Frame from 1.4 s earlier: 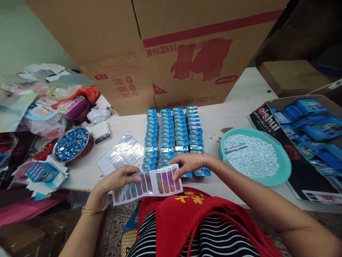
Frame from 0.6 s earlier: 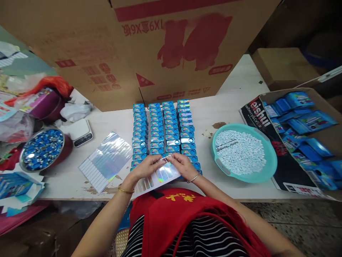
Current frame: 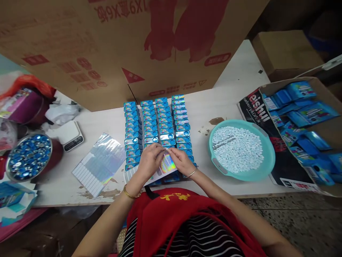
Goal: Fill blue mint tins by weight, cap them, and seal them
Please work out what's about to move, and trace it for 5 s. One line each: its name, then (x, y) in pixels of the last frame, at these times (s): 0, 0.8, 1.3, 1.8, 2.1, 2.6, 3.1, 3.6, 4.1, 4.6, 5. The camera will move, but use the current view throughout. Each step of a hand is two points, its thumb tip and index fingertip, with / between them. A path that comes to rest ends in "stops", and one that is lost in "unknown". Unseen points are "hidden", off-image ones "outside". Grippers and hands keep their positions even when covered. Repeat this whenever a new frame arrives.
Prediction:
holographic seal sticker: hidden hidden hidden hidden hidden hidden hidden (161, 158) (174, 140) (183, 125) (182, 126)
left hand: (164, 152)/(167, 150) (166, 154)/(167, 151) (165, 151)/(167, 151) (171, 168)/(174, 169) (156, 154)/(155, 140) (157, 155)/(158, 140) (158, 153)/(161, 138) (160, 157)/(153, 136) (173, 132)/(163, 122) (181, 122)/(173, 111) (181, 122)/(175, 112)
right hand: (167, 151)/(169, 158) (170, 147)/(170, 153) (169, 148)/(168, 155) (171, 145)/(170, 151) (172, 147)/(170, 153) (171, 148)/(168, 153) (170, 147)/(168, 153) (171, 149)/(171, 155) (186, 135)/(180, 138) (193, 121)/(192, 126) (192, 122)/(190, 125)

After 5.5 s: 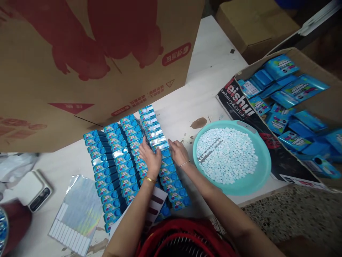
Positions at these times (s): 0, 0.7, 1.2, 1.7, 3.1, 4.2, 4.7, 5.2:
white sheet of holographic stickers: (142, 213) (142, 213) (142, 213) (142, 213) (142, 213) (142, 213) (142, 213) (139, 223)
holographic seal sticker: (162, 146) (164, 154) (163, 154) (166, 158) stops
holographic seal sticker: hidden hidden hidden hidden (151, 202) (166, 161) (169, 168) (169, 168)
left hand: (158, 148)/(147, 138) (159, 156)/(158, 158) (159, 156)/(155, 154) (147, 166)/(147, 165) (137, 222)/(134, 222) (162, 165)/(158, 162) (146, 193)/(143, 185) (142, 226)/(139, 214)
right hand: (173, 147)/(168, 140) (173, 152)/(173, 157) (173, 152)/(171, 150) (172, 166)/(168, 156) (155, 204)/(155, 205) (177, 160)/(174, 157) (171, 182)/(166, 172) (150, 217)/(146, 209)

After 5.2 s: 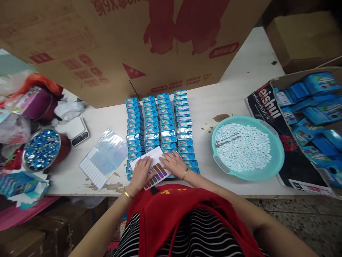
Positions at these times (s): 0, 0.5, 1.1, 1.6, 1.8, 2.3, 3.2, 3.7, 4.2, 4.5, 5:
white sheet of holographic stickers: (152, 168) (154, 168) (160, 157) (158, 159) (155, 156) (153, 147) stops
holographic seal sticker: hidden hidden hidden hidden (153, 156) (184, 148) (185, 141) (187, 133) (189, 146) (188, 147) (186, 147)
left hand: (155, 170)/(154, 161) (153, 160)/(155, 156) (155, 159)/(153, 150) (153, 159)/(156, 146) (146, 157)/(131, 140) (180, 143)/(170, 132) (185, 139)/(181, 126) (187, 133)/(183, 131) (185, 143)/(185, 145) (185, 145)/(185, 147) (183, 145)/(182, 140)
right hand: (162, 166)/(160, 160) (158, 153)/(162, 157) (168, 144)/(170, 149) (163, 143)/(167, 150) (159, 144)/(161, 148) (191, 146)/(190, 152) (196, 140)/(193, 137) (198, 135)/(195, 132) (200, 143)/(198, 148) (198, 146)/(196, 149) (197, 147)/(193, 146)

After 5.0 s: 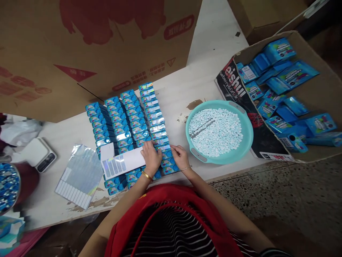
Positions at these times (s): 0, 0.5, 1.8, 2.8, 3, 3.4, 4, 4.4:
white sheet of holographic stickers: (126, 162) (131, 162) (137, 164) (132, 140) stops
holographic seal sticker: hidden hidden hidden (136, 180) (161, 176) (169, 158) (169, 154) (167, 157)
left hand: (158, 148)/(155, 143) (122, 167)/(118, 156) (104, 177)/(102, 163) (130, 182)/(114, 168) (154, 175)/(142, 161) (163, 160)/(159, 147) (163, 156)/(159, 142) (163, 157)/(159, 150)
right hand: (172, 148)/(169, 146) (147, 157)/(147, 148) (121, 159)/(127, 162) (145, 174)/(147, 175) (167, 170)/(169, 174) (175, 154)/(174, 156) (175, 152)/(172, 149) (176, 152)/(172, 148)

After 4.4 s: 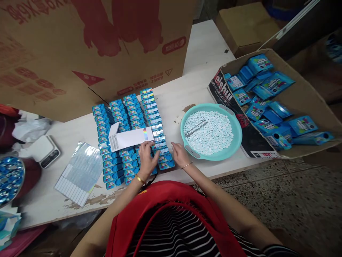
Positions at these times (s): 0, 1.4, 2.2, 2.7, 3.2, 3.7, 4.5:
holographic seal sticker: (163, 151) (167, 157) (166, 156) (168, 155) (170, 155) (170, 155) (168, 156)
left hand: (159, 150)/(155, 144) (161, 158)/(160, 155) (163, 157)/(163, 155) (168, 156)/(168, 156) (169, 155)/(168, 157) (167, 155)/(165, 157) (163, 167)/(165, 160)
right hand: (171, 147)/(168, 145) (176, 155)/(176, 152) (171, 154)/(173, 153) (169, 160)/(171, 150) (169, 160)/(171, 150) (171, 157)/(173, 153) (175, 153)/(176, 158)

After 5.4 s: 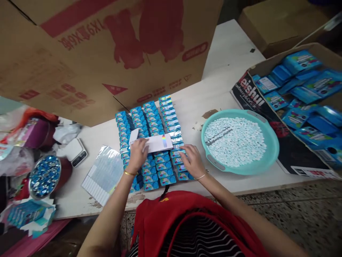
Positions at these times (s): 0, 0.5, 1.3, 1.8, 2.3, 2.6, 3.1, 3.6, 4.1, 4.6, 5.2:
white sheet of holographic stickers: (152, 143) (153, 147) (162, 156) (165, 156) (164, 158) (165, 156) (164, 158) (162, 155) (161, 147) (152, 134) (152, 134)
holographic seal sticker: hidden hidden hidden hidden hidden hidden (114, 142) (117, 150) (110, 168) (146, 177) (190, 190)
left hand: (149, 148)/(150, 142) (135, 148)/(135, 146) (135, 157)/(137, 151) (139, 171)/(141, 169) (136, 159)/(132, 145) (136, 167)/(126, 154) (130, 165)/(115, 150) (131, 167)/(116, 158) (124, 171)/(97, 165) (140, 180)/(126, 163) (184, 189)/(174, 170)
right hand: (180, 153)/(177, 149) (137, 149)/(135, 143) (139, 149)/(144, 154) (145, 146)/(150, 150) (144, 150)/(149, 154) (148, 147)/(152, 151) (142, 153)/(148, 157) (138, 152)/(144, 156) (135, 147)/(139, 148) (152, 170)/(155, 173) (200, 186)/(198, 189)

